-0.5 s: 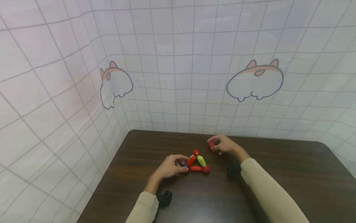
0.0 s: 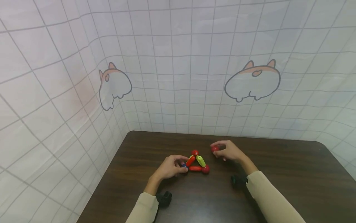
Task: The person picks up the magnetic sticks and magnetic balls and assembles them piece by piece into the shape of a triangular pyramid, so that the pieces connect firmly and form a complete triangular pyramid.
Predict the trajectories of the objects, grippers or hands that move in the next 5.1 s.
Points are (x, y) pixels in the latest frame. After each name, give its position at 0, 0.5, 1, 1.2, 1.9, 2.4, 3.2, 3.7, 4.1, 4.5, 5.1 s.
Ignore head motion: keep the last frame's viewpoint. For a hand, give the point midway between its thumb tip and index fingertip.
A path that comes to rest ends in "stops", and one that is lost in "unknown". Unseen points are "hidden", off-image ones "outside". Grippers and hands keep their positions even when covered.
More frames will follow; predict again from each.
red magnetic ball: (214, 149) (215, 153) (213, 154) (212, 152) (201, 153) (200, 151) (197, 153) (198, 152) stops
right hand: (211, 148) (211, 152) (209, 152) (207, 151) (196, 151) (195, 149) (194, 151) (202, 153) (207, 163) stops

